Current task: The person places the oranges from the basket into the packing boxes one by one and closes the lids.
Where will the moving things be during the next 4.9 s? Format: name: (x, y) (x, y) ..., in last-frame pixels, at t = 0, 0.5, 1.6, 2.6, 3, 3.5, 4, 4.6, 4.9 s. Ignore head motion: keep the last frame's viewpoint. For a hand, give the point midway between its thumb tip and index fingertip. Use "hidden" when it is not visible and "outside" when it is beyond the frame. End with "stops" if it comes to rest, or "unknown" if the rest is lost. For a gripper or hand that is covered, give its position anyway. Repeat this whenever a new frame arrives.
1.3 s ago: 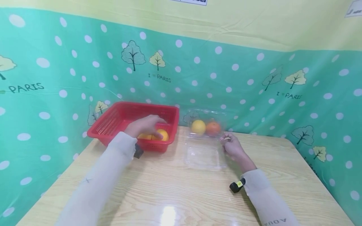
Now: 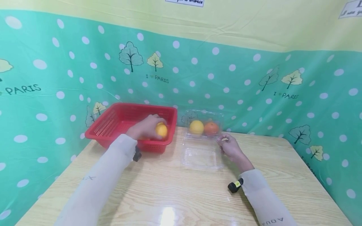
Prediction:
yellow orange: (161, 131) (165, 123) (193, 144) (196, 154) stops
left hand: (163, 134) (167, 125) (195, 147) (197, 157) (197, 156) (195, 151) (182, 137) (154, 131) (148, 134)

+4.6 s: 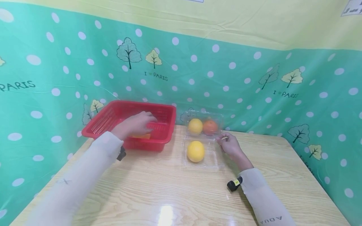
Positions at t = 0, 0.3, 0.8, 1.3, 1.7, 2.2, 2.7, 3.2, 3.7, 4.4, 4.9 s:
yellow orange: (142, 135) (143, 132) (144, 132) (145, 130) (147, 125) (158, 119) (174, 123) (193, 132) (210, 144) (215, 153) (213, 155)
left hand: (152, 130) (146, 133) (145, 134) (147, 134) (148, 128) (160, 122) (176, 128) (195, 137) (214, 146) (218, 155) (217, 156)

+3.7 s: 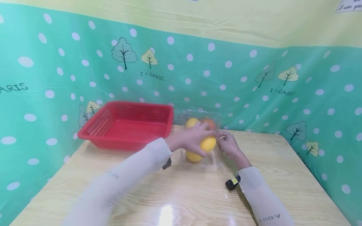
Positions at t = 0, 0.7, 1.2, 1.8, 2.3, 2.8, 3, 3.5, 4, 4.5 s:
yellow orange: (208, 143) (212, 153) (210, 155) stops
left hand: (211, 146) (215, 154) (214, 156) (215, 149) (207, 132) (191, 111) (185, 108) (183, 110) (184, 111) (184, 113)
right hand: (216, 139) (216, 140) (215, 138) (216, 139) (215, 138) (215, 138) (215, 138) (215, 138) (222, 126) (221, 116)

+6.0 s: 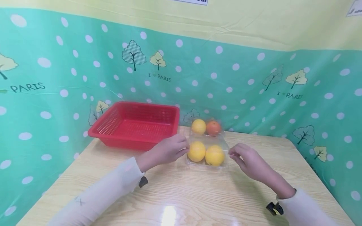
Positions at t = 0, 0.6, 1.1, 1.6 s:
left hand: (186, 152) (187, 162) (185, 159) (184, 158)
right hand: (229, 158) (228, 165) (227, 168) (226, 169)

